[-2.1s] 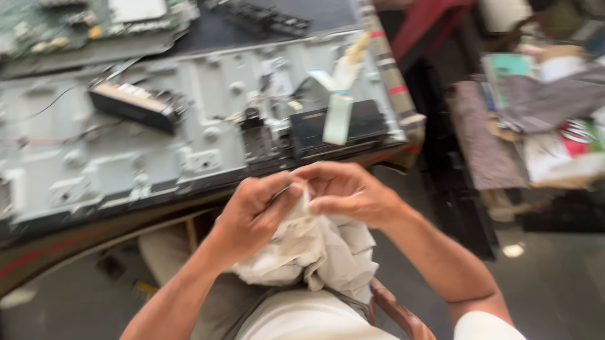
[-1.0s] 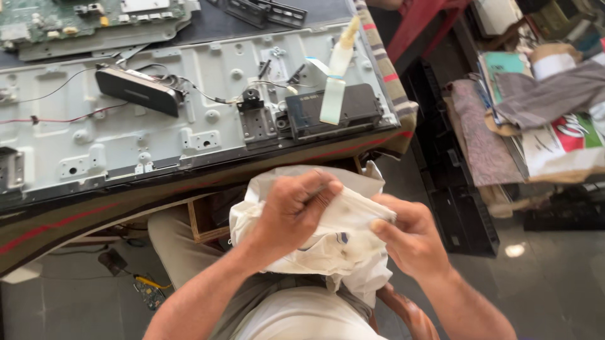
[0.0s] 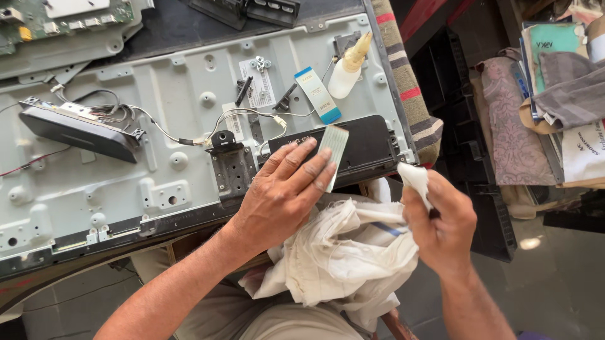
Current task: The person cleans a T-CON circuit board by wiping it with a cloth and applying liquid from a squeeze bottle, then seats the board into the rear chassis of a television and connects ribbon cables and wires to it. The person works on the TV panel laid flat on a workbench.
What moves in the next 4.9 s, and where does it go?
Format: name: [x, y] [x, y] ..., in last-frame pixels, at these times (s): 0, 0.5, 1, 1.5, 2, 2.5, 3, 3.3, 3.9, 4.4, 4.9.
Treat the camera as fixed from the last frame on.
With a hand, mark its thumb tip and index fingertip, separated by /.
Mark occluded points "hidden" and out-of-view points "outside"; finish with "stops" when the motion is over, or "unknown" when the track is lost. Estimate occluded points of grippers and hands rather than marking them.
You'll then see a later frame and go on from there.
white cloth rag: [345, 250] [339, 242] [330, 233] [336, 231] [360, 216] [386, 186] [386, 193] [387, 196] [390, 215] [386, 212] [385, 212]
plastic squeeze bottle with yellowish nozzle: [348, 70] [348, 70] [348, 70] [348, 70] [348, 70] [348, 70] [353, 70] [381, 73] [383, 118] [376, 116] [374, 115]
left hand: [310, 188]/[331, 164] [322, 194]/[322, 180] [315, 184]/[325, 166] [317, 185]/[327, 167] [312, 191]/[326, 166] [318, 184]/[327, 164] [316, 187]/[325, 167] [318, 187]/[326, 166] [322, 191]/[329, 170] stops
right hand: [407, 191]/[408, 177] [371, 164]/[366, 143] [367, 160]/[348, 141] [369, 145]/[352, 130] [404, 110]/[408, 93] [370, 53]/[389, 16] [345, 95]/[337, 60] [372, 90]/[386, 61] [401, 119]/[391, 102] [396, 116]/[389, 102] [393, 114]/[385, 103]

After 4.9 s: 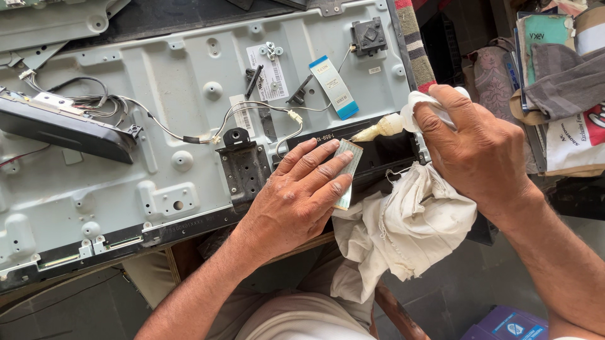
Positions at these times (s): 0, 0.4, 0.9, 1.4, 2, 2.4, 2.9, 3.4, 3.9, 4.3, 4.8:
white cloth rag: [411, 223] [417, 227] [425, 221] [414, 210] [414, 212] [416, 212] [405, 261] [390, 263] [387, 259] [382, 255] [377, 251]
plastic squeeze bottle with yellowish nozzle: [406, 119] [417, 126] [447, 110] [403, 68] [392, 74] stops
pale striped flat ribbon cable: [347, 173] [347, 174] [348, 175] [347, 175] [347, 177] [346, 178] [349, 179] [349, 182] stops
right hand: [422, 117]/[416, 104] [435, 124]/[431, 112] [438, 126]/[458, 91] [385, 90]/[393, 68] [374, 97]/[385, 66] [380, 97]/[393, 69] [426, 170]/[425, 153] [388, 182]/[372, 158] [388, 182]/[369, 158] [388, 177]/[367, 157] [386, 171]/[367, 156]

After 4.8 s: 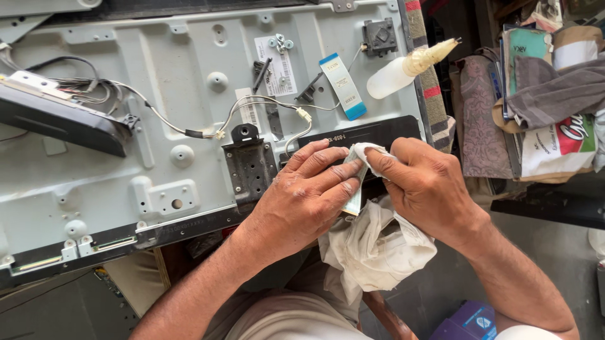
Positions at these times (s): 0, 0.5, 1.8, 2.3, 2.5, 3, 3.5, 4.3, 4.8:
right hand: [387, 169]/[369, 153] [386, 170]/[367, 149] [384, 163]/[364, 144] [386, 162]/[367, 140] [386, 167]/[365, 144] [383, 163]/[365, 137] [385, 169]/[361, 144] [385, 167]/[364, 144] [386, 164]/[371, 142]

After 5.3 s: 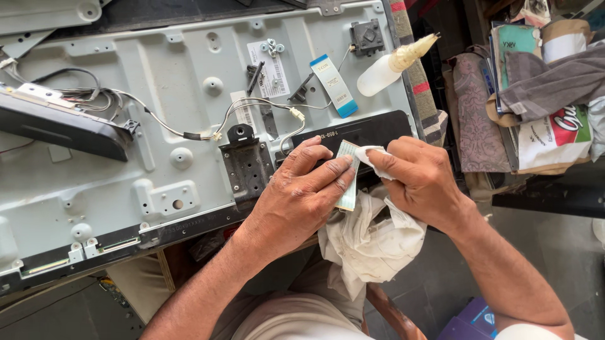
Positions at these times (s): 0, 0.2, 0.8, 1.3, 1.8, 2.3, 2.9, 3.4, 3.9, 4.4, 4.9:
right hand: [383, 163]/[369, 150] [385, 157]/[372, 140] [385, 158]/[364, 147] [383, 159]/[358, 145] [385, 164]/[360, 147] [382, 160]/[357, 143] [386, 164]/[360, 145] [385, 161]/[362, 140] [372, 169]/[354, 146] [369, 166]/[350, 140] [375, 163]/[349, 138]

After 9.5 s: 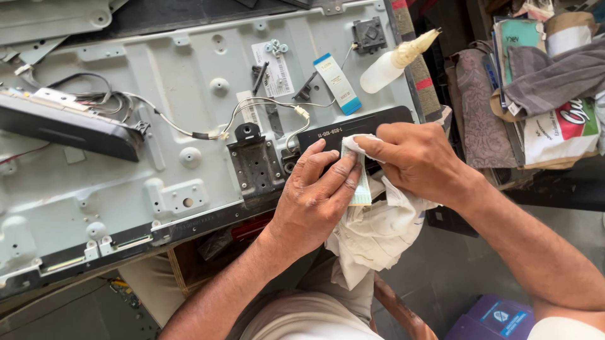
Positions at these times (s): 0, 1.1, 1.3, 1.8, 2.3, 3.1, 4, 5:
right hand: [382, 150]/[353, 136] [381, 146]/[356, 131] [379, 147]/[357, 133] [377, 142]/[356, 125] [391, 149]/[369, 130] [383, 149]/[360, 137] [396, 147]/[382, 132] [390, 154]/[362, 145]

